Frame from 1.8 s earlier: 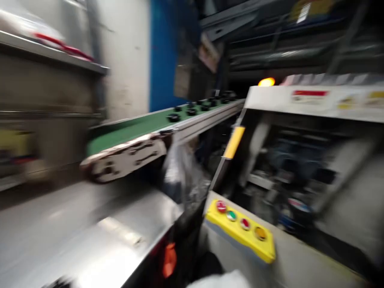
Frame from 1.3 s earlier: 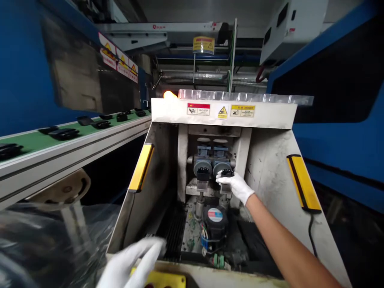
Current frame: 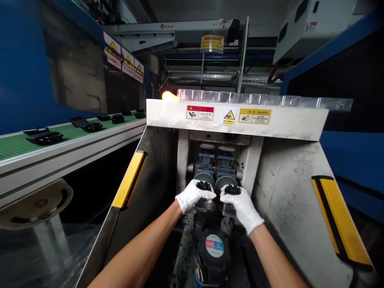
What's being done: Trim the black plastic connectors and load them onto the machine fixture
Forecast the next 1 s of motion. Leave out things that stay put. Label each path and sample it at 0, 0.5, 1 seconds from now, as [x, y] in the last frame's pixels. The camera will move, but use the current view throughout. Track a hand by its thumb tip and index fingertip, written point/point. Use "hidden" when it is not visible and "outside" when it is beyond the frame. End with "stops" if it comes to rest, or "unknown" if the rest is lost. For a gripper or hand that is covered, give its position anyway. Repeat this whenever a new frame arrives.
black plastic connector: [204, 188] [215, 144] hidden
left hand: [217, 189]/[213, 196] [215, 152]/[222, 177] unknown

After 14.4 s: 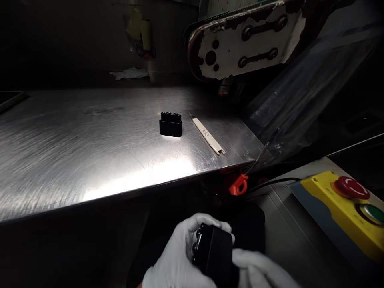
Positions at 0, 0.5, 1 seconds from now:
black plastic connector: [213, 251] [208, 252] [195, 244]
left hand: outside/[220, 231] outside/[221, 239] [201, 282]/[214, 238]

